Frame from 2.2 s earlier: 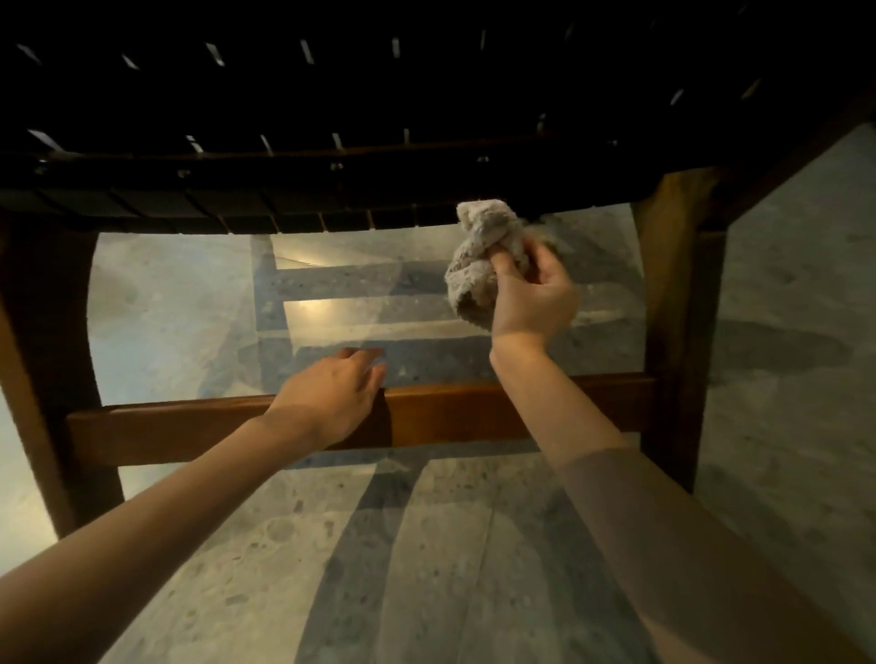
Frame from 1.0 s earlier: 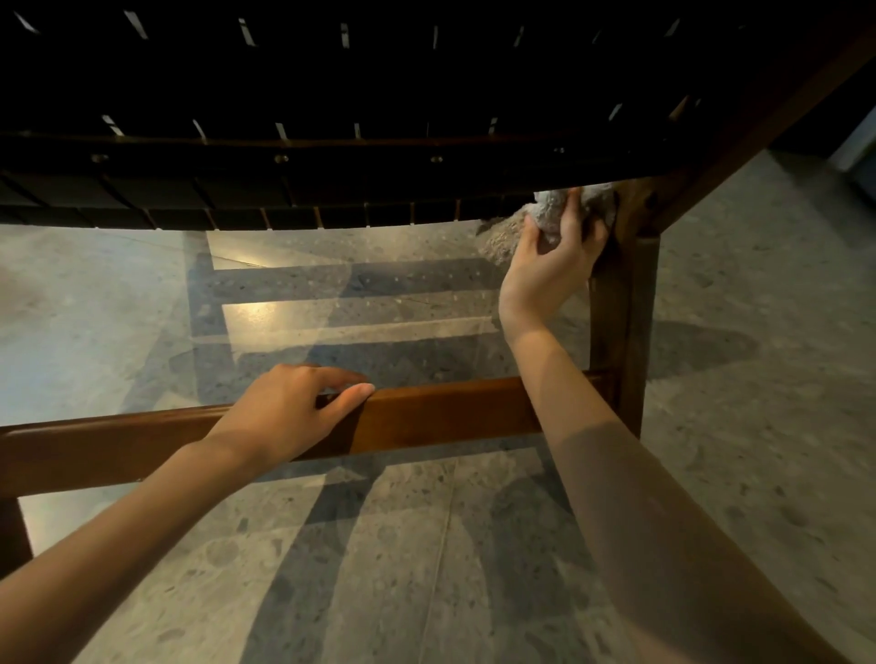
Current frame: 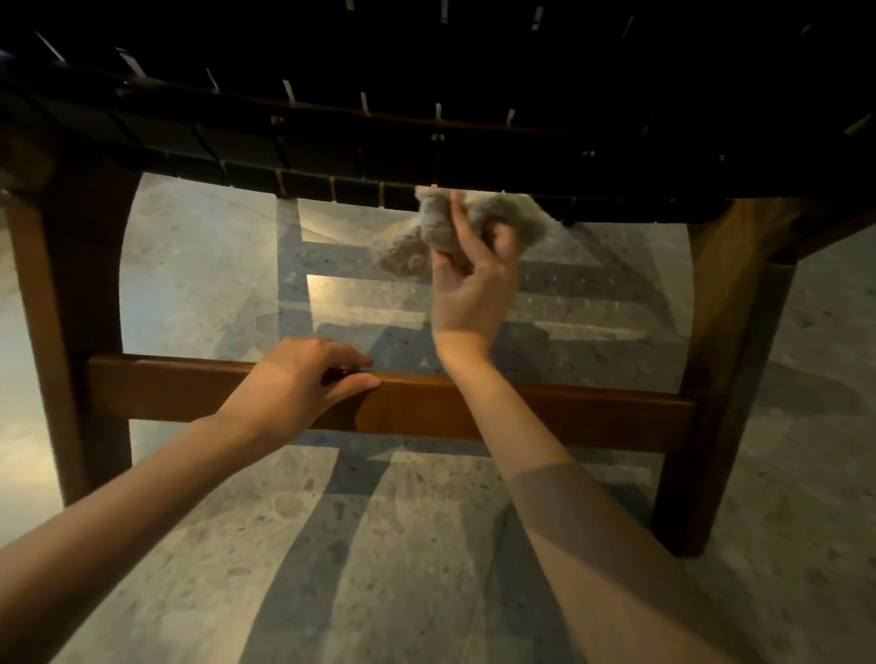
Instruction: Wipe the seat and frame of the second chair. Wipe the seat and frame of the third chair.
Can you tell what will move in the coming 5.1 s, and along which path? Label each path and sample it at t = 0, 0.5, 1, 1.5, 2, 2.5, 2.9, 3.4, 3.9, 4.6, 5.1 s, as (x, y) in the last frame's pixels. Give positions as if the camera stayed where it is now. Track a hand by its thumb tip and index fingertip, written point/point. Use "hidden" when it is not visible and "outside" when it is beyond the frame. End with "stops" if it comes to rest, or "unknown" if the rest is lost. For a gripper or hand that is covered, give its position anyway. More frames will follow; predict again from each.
gray cleaning cloth: (458, 229) (464, 227) (574, 229) (603, 230) (400, 220) (249, 240) outside outside hidden hidden hidden
left hand: (378, 378)/(375, 351) (379, 380)/(381, 369) (409, 404)/(396, 365) (412, 402)/(399, 363) (328, 388)/(317, 357) (202, 373)/(219, 338) outside outside unknown
right hand: (437, 249)/(467, 205) (438, 237)/(471, 198) (550, 246)/(581, 208) (579, 237)/(618, 211) (374, 241)/(387, 188) (256, 270)/(230, 212) outside outside unknown

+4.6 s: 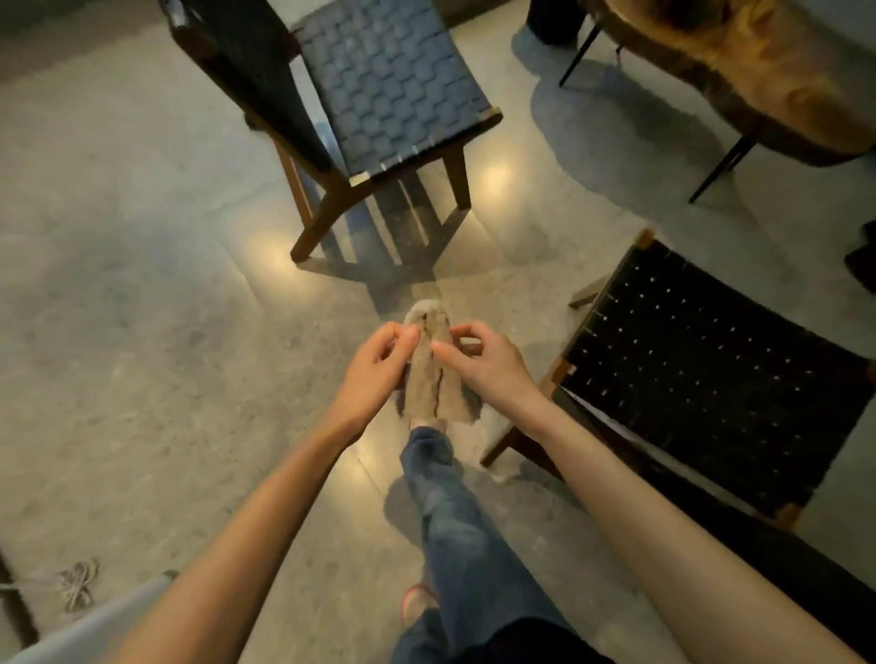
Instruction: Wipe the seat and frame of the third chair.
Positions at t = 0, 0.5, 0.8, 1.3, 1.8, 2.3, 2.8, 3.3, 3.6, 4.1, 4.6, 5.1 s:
gray cleaning cloth: (433, 367) (497, 157) (534, 125) (618, 187) (702, 277) (682, 294) (578, 374) (602, 458) (600, 457) (579, 422) (558, 404) (565, 396)
left hand: (415, 329)/(422, 349) (485, 90)/(486, 110) (552, 77)/(549, 81) (659, 148)/(655, 150) (718, 267)/(719, 285) (737, 294)/(733, 313) (664, 374)/(688, 411) (597, 420)/(625, 435) (589, 419)/(610, 419) (577, 402)/(604, 412) (564, 381)/(578, 399) (574, 375)/(591, 397)
right hand: (431, 341)/(439, 332) (527, 152)/(524, 153) (583, 139)/(575, 152) (655, 223)/(643, 227) (753, 299)/(729, 304) (692, 318)/(681, 327) (572, 384)/(560, 384) (623, 452)/(604, 470) (621, 447)/(605, 475) (597, 423)/(581, 430) (571, 406)/(578, 403) (569, 398)/(571, 414)

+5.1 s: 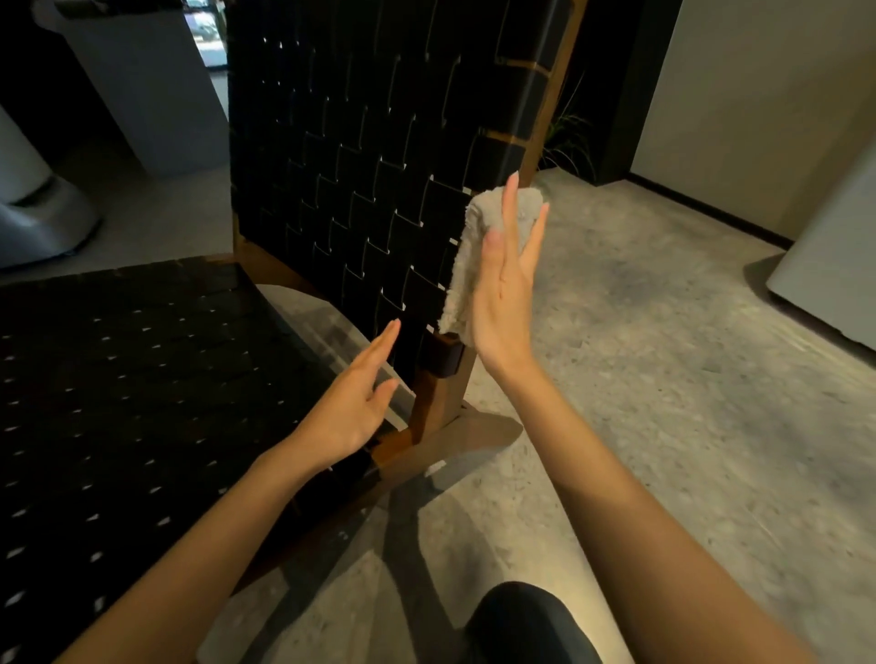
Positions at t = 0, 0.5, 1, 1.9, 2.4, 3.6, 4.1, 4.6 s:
gray cleaning cloth: (490, 249) (456, 368) (455, 415) (462, 464) (503, 409) (479, 410) (483, 412) (494, 432)
left hand: (400, 376)/(399, 314) (380, 424)/(388, 368) (368, 473)/(369, 416) (373, 461)/(369, 411) (435, 404)/(415, 385) (432, 412)/(397, 399) (425, 412)/(394, 396) (502, 448)/(465, 437)
right hand: (494, 226)/(518, 174) (437, 367)/(478, 329) (443, 439)/(450, 386) (465, 450)/(476, 422) (508, 376)/(518, 364) (422, 384)/(423, 392) (456, 389)/(456, 386) (489, 413)/(489, 403)

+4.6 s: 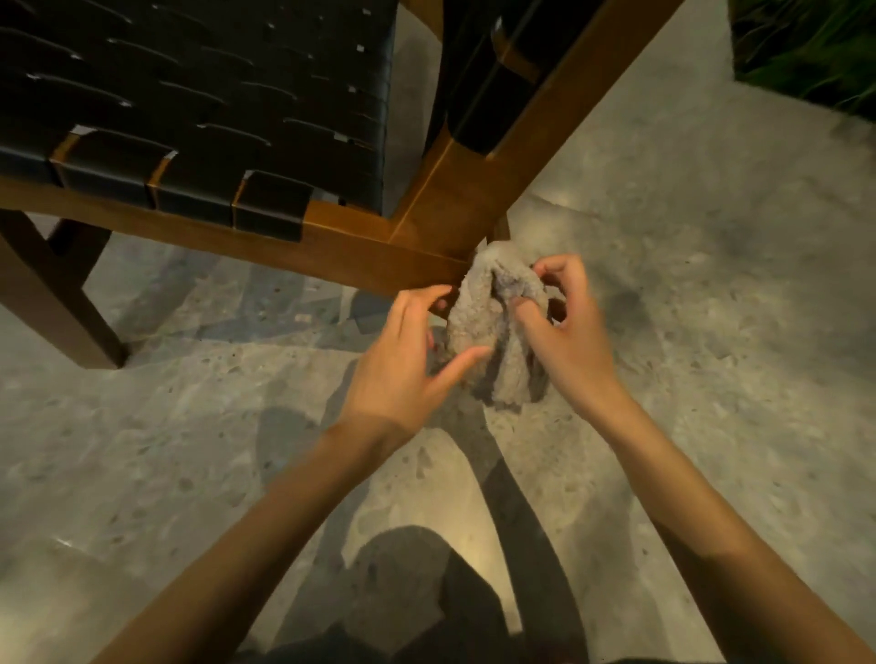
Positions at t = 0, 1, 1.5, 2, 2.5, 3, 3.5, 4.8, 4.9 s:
gray cleaning cloth: (498, 322) (448, 299) (498, 343) (485, 331) (358, 230) (273, 228) (103, 200) outside outside
left hand: (485, 341)/(459, 300) (400, 304)/(372, 288) (500, 344)/(464, 324) (482, 336)/(453, 329) (322, 258)/(268, 275) (249, 253)/(192, 266) (36, 205)/outside outside outside
right hand: (512, 293)/(523, 280) (483, 257)/(494, 222) (520, 348)/(532, 315) (511, 335)/(525, 296) (375, 270)/(356, 175) (302, 239)/(234, 154) (121, 182)/(32, 82) outside outside

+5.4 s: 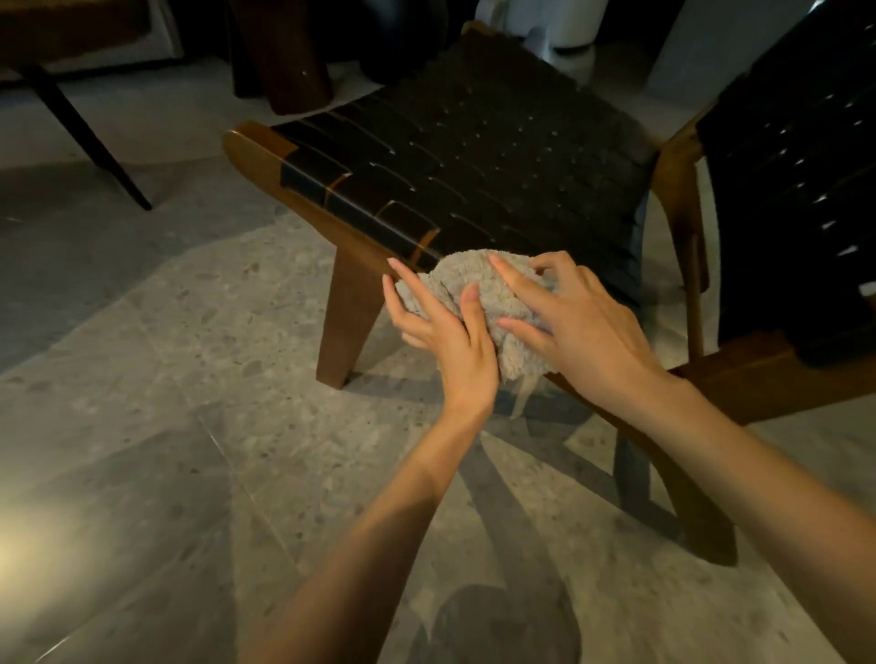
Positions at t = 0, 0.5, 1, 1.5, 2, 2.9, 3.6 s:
gray cleaning cloth: (479, 301) (561, 358) (483, 312) (287, 275) (387, 396) (440, 361) (443, 319)
left hand: (467, 284)/(400, 260) (566, 343)/(493, 312) (474, 294)/(394, 262) (266, 232)/(206, 199) (362, 345)/(353, 331) (399, 358)/(408, 349) (395, 310)/(425, 300)
right hand: (501, 321)/(495, 249) (599, 376)/(594, 301) (520, 335)/(505, 259) (307, 298)/(324, 253) (360, 407)/(397, 392) (456, 375)/(459, 370) (562, 370)/(495, 363)

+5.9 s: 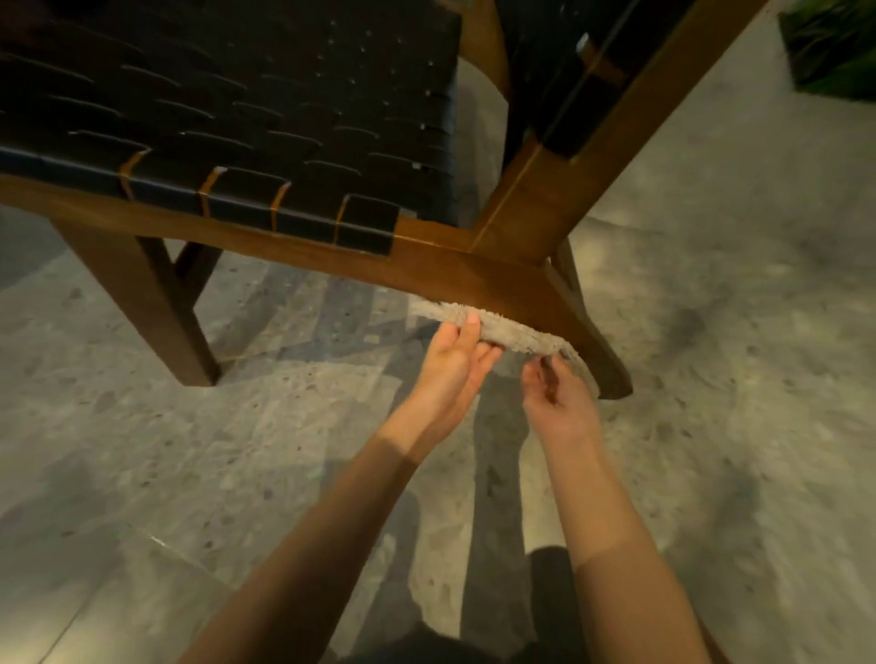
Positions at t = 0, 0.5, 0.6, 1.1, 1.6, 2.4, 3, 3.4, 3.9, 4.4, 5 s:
gray cleaning cloth: (504, 333) (432, 309) (396, 297) (171, 308) (110, 266) (152, 294) (204, 364) (145, 309) (139, 278) (197, 368) (157, 306)
left hand: (471, 317)/(485, 306) (374, 298)/(390, 283) (313, 285)/(335, 270) (48, 336)/(85, 323) (9, 249)/(26, 231) (122, 301)/(119, 313) (175, 374)/(189, 370) (117, 307)/(85, 279) (103, 269)/(117, 256) (169, 365)/(179, 345) (133, 307)/(136, 282)
right hand: (533, 359)/(531, 349) (470, 321)/(475, 310) (447, 311)/(437, 299) (219, 314)/(222, 318) (164, 268)/(171, 258) (155, 302)/(175, 274) (195, 374)/(196, 362) (156, 308)/(186, 270) (145, 274)/(165, 233) (199, 371)/(224, 337) (161, 305)/(160, 283)

